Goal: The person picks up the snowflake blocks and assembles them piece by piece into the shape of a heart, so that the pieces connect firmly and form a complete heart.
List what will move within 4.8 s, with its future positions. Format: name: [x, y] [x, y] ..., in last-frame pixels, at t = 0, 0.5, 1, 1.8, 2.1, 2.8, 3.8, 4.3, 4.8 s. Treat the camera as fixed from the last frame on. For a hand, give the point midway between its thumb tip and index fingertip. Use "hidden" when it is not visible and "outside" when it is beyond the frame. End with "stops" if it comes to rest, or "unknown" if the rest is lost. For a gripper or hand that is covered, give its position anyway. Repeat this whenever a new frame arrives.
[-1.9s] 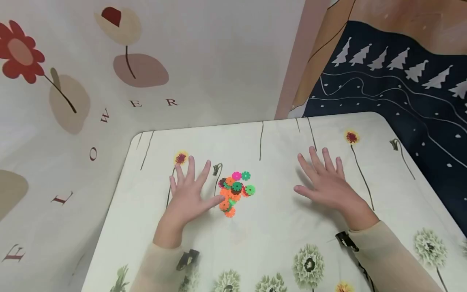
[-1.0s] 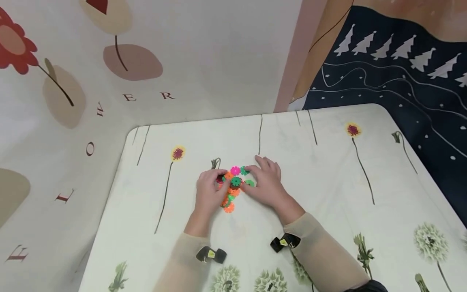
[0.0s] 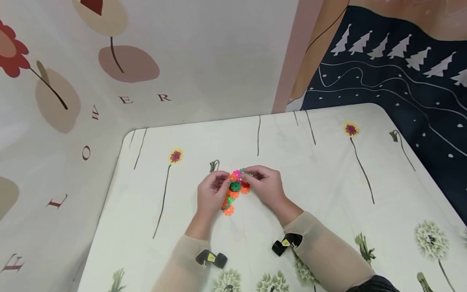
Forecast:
orange snowflake block: [233, 177] [233, 178] [232, 179] [232, 182] [229, 180] [223, 175] [226, 176] stops
light green snowflake block: [242, 177] [240, 178] [240, 178] [240, 181] [239, 183] [231, 173] [234, 175] stops

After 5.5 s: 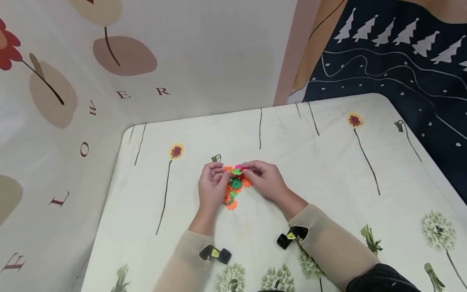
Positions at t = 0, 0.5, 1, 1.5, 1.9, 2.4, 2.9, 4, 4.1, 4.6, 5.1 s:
orange snowflake block: [228, 170] [228, 169] [222, 167] [222, 161] [226, 160] [225, 158] [226, 159] [228, 160] [228, 159] stops
light green snowflake block: [236, 172] [236, 169] [230, 172] [228, 169] [230, 167] [229, 166] [230, 167] [230, 169] [230, 168] stops
red snowflake block: [242, 171] [242, 170] [238, 174] [234, 173] [236, 173] [234, 172] [235, 174] [235, 177] [235, 176] [232, 170] [233, 171]
orange snowflake block: [247, 182] [247, 182] [247, 182] [248, 179] [247, 166] [243, 168] [241, 171] [238, 175] [238, 175] [238, 169] [240, 170]
right hand: [235, 170] [237, 169] [233, 175] [238, 179] [241, 167] [237, 168] [236, 170] [234, 177] [235, 176] [240, 165] [239, 170]

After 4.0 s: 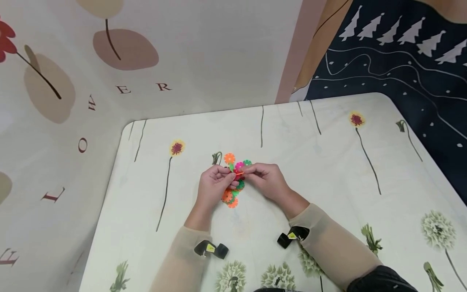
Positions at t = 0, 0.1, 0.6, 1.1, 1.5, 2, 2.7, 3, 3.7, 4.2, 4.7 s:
orange snowflake block: [230, 158] [230, 157] [226, 155] [229, 155] [227, 153] [227, 152] [226, 155] [228, 156] [230, 160] [230, 155] [221, 174]
right hand: [236, 175] [236, 174] [241, 163] [241, 168] [241, 168] [245, 159] [240, 165] [239, 166] [238, 170] [241, 164] [241, 162]

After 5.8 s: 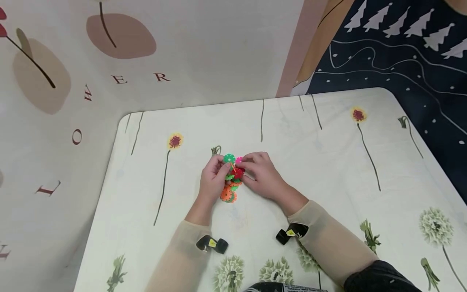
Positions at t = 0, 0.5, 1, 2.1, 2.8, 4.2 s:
red snowflake block: [239, 173] [237, 179] [237, 178] [238, 180] [238, 182] [238, 177]
green snowflake block: [229, 159] [238, 167] [236, 163] [235, 164] [236, 166] [227, 163]
dark green snowflake block: hidden hidden hidden [245, 163] [243, 167] [235, 158]

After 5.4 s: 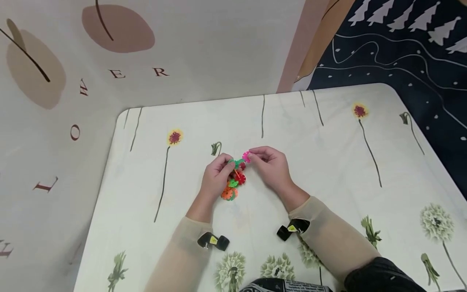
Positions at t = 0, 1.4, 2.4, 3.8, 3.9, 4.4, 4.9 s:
light green snowflake block: [233, 183] [242, 191] [241, 189] [241, 191] stops
orange snowflake block: [237, 174] [239, 181] [236, 182] stops
green snowflake block: [234, 165] [232, 178] [230, 178] stops
dark green snowflake block: [240, 161] [234, 172] [231, 172] stops
pink snowflake block: [247, 157] [239, 164] [235, 162] stops
right hand: [242, 154] [238, 159] [236, 165] [238, 161] [237, 162] [234, 162] [231, 172]

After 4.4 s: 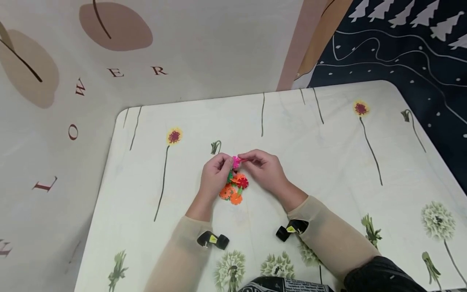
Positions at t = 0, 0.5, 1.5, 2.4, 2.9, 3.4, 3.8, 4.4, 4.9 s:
green snowflake block: [230, 178] [227, 178] [227, 177] [226, 175] [228, 175] [228, 176] [227, 180] [226, 188] [226, 187]
pink snowflake block: [236, 162] [233, 162] [233, 162] [231, 162] [233, 162] [234, 161] [233, 163] [231, 172] [230, 171]
red snowflake block: [243, 159] [240, 162] [240, 161] [239, 158] [240, 158] [241, 158] [238, 160] [235, 166] [234, 165]
orange snowflake block: hidden hidden [238, 172] [245, 156] [247, 154] [246, 154] [244, 156] [238, 159] [237, 158]
right hand: [234, 161] [231, 171] [232, 168] [241, 153] [244, 151] [243, 153] [241, 153] [234, 156] [236, 162]

